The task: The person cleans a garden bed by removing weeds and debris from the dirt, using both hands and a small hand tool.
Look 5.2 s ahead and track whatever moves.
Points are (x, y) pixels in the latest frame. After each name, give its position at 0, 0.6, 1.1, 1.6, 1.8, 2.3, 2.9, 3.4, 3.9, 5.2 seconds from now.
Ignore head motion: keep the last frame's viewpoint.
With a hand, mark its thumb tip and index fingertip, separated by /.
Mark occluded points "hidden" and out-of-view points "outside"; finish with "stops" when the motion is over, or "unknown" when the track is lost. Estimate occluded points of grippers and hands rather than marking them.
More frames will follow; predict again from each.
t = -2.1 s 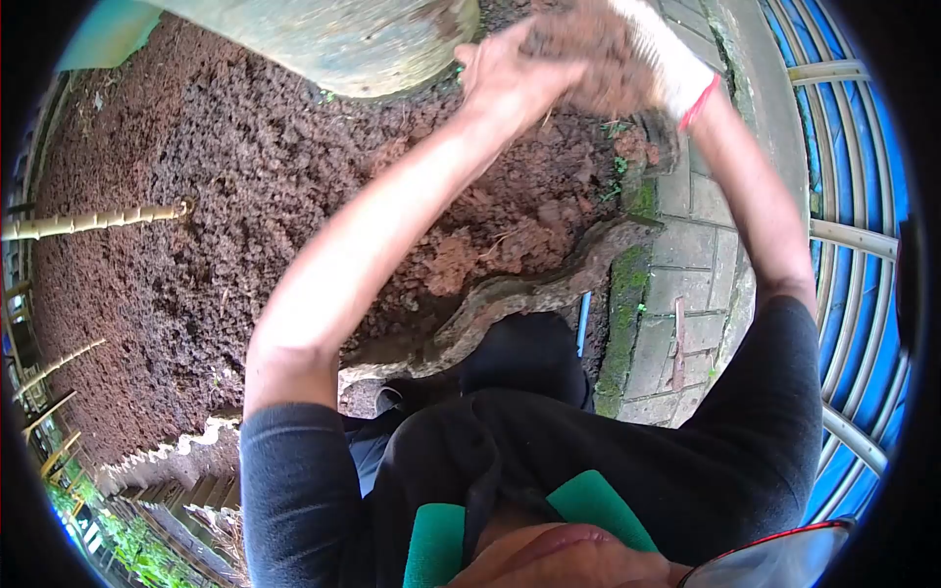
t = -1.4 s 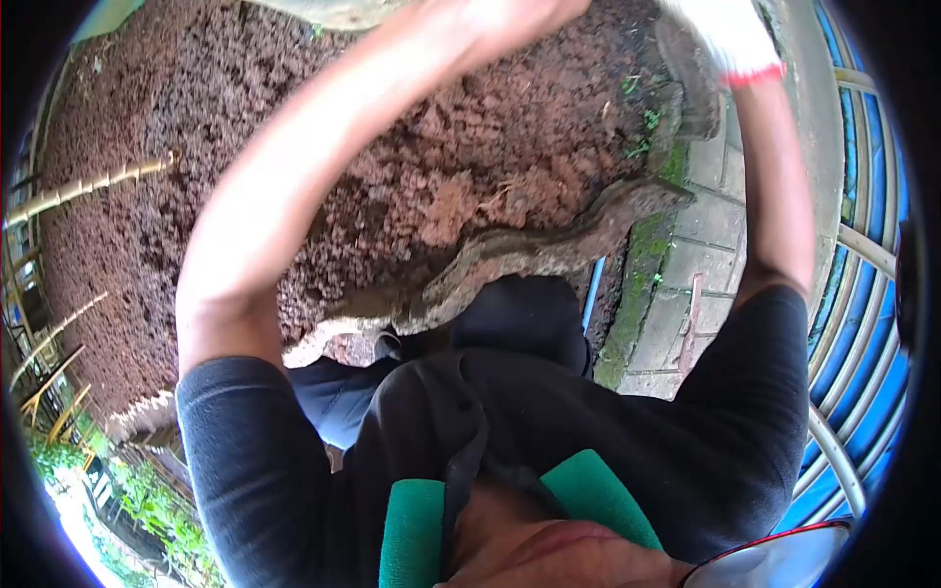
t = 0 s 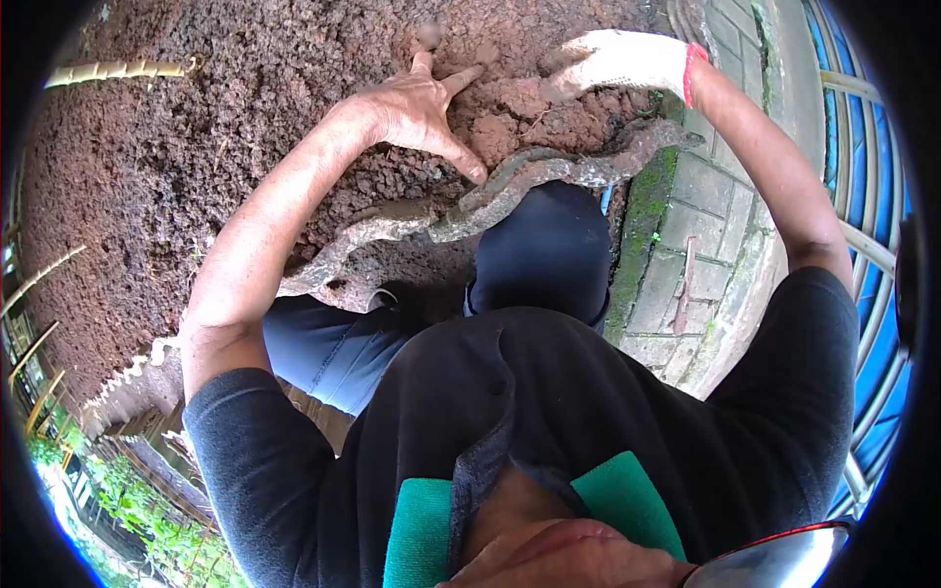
clump of reddish soil: (507, 115) (484, 107) hidden hidden hidden hidden hidden hidden hidden hidden
clump of reddish soil: hidden hidden hidden hidden hidden (498, 128) (543, 124) outside hidden hidden
left hand: (467, 179)/(465, 68) (452, 121)/(453, 28) unknown
right hand: (566, 86)/(563, 60) (476, 52)/(459, 61) unknown

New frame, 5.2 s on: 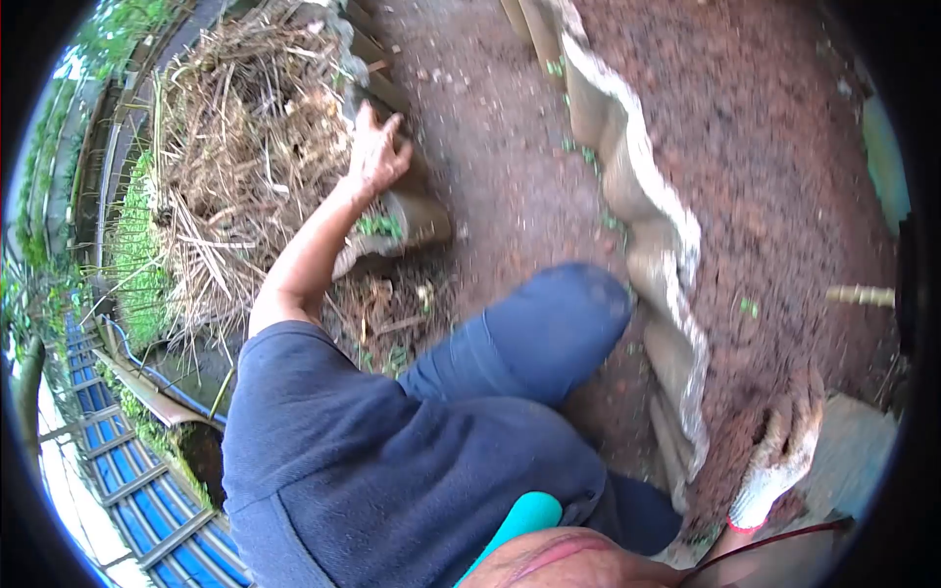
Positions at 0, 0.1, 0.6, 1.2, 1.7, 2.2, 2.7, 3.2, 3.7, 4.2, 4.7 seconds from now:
pile of dry straw: (247, 154) (247, 154) (247, 154) (247, 154) (247, 154) (247, 154) (247, 154) (247, 154) (191, 247) (190, 260) (204, 270)
left hand: (404, 145)/(398, 118) (397, 138)/(392, 109) (385, 128)/(378, 94) (385, 127)/(382, 98) (378, 126)/(376, 104) unknown
right hand: (784, 407)/(794, 378) (753, 309)/(761, 265) (500, 115)/(503, 95) (489, 95)/(508, 63) (454, 59)/(476, 35) unknown

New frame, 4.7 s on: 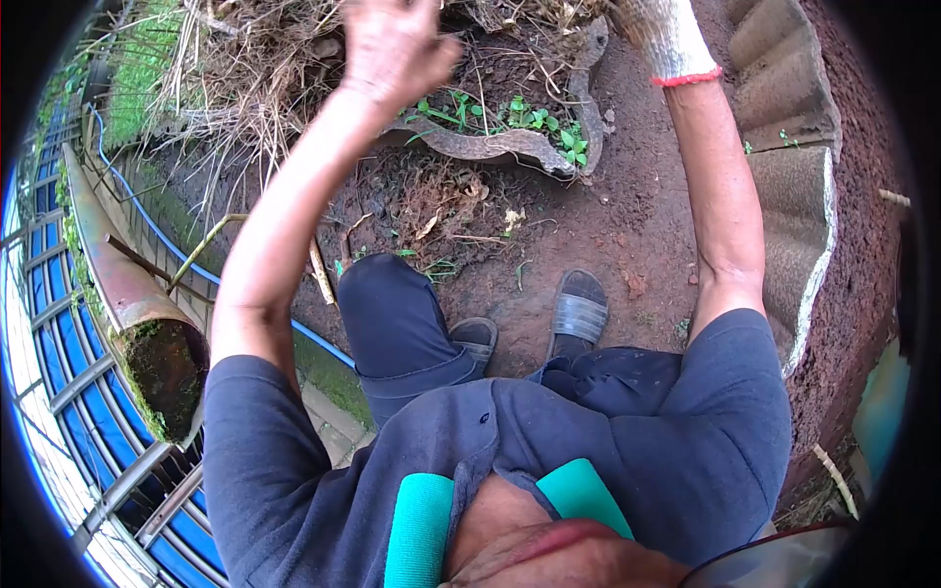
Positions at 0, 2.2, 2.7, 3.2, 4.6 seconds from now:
pile of dry straw: (265, 59) hidden hidden (234, 99) (234, 99)

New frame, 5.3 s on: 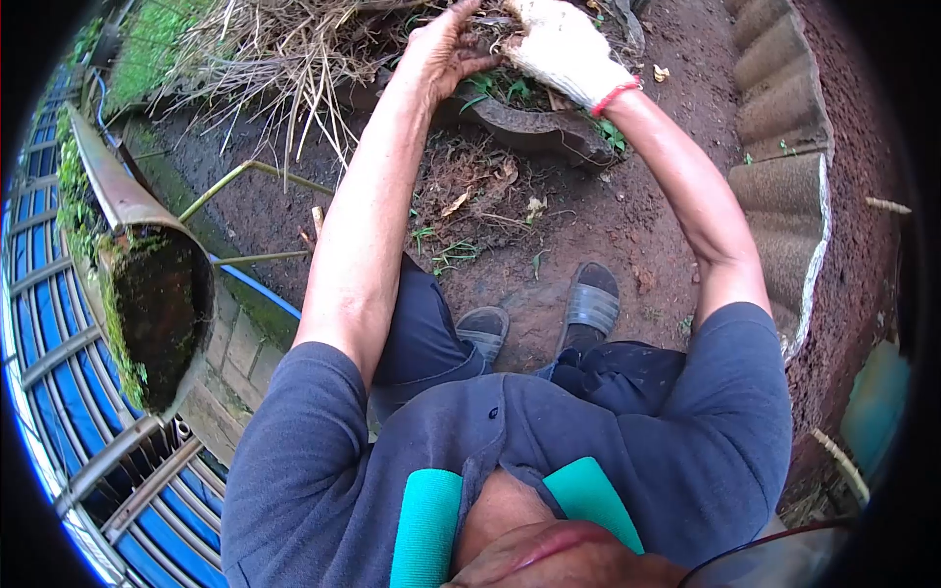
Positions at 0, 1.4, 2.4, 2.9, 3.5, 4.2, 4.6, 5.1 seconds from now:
handful of dry roots and leaves: (493, 29) hidden (707, 515) hidden hidden hidden hidden hidden
bunch of weeds and dead leaves: (470, 191) (470, 191) (470, 191) (470, 191) (476, 188) (504, 261) (494, 248) (476, 216)
left hand: (472, 11)/(479, 17) (599, 8)/(597, 11) (414, 162)/(409, 159) (414, 208)/(396, 193) (430, 149)/(394, 143) (484, 277)/(466, 243) (447, 236)/(451, 234) (451, 229)/(441, 211)
right hand: (509, 40)/(509, 13) (683, 479)/(702, 478) (791, 485)/(797, 482) (767, 387)/(787, 363) (537, 210)/(550, 198) (512, 258)/(533, 218) (478, 249)/(522, 213) (481, 223)/(488, 186)

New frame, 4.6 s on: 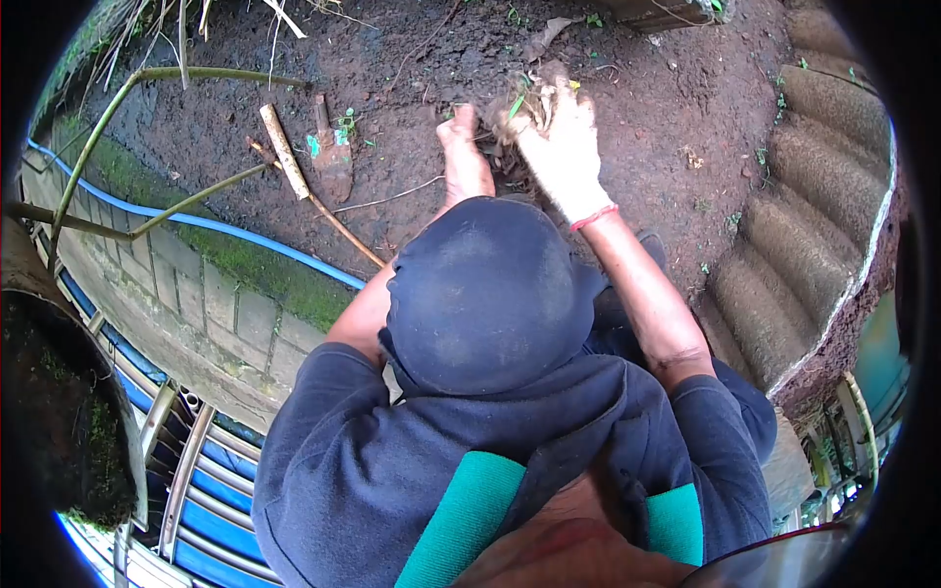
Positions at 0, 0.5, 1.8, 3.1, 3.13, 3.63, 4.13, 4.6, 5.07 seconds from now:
bunch of weeds and dead leaves: (526, 118) (504, 72) (723, 393) hidden hidden hidden hidden hidden hidden
handful of dark dirt and weeds: hidden hidden hidden hidden hidden (522, 53) (524, 63) (523, 93) (655, 101)
left hand: (456, 105)/(456, 103) (469, 91)/(446, 72) (699, 73)/(690, 69) (404, 33)/(381, 36) (396, 34)/(369, 32) outside (521, 39)/(508, 25) (502, 56)/(469, 33) (691, 72)/(673, 36)
right hand: (507, 119)/(563, 71) (511, 83)/(519, 32) (706, 409)/(710, 406) (777, 245)/(791, 198) (742, 204)/(746, 157) (572, 11)/(587, 10) (534, 56)/(545, 28) (540, 65)/(560, 41) (734, 109)/(730, 91)

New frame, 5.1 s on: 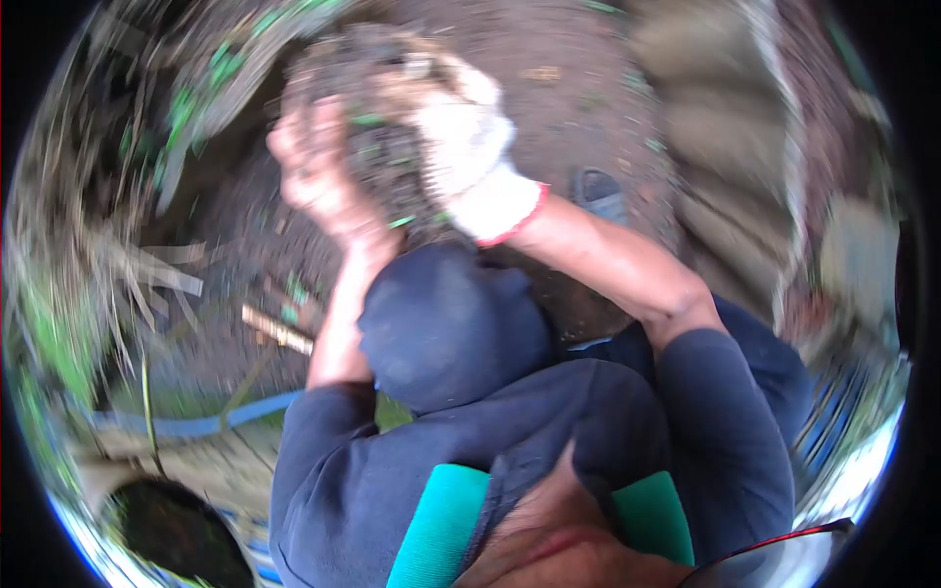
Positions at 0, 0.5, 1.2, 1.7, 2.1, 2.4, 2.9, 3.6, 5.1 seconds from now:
handful of dark dirt and weeds: (375, 125) (874, 304) hidden hidden hidden hidden hidden hidden hidden

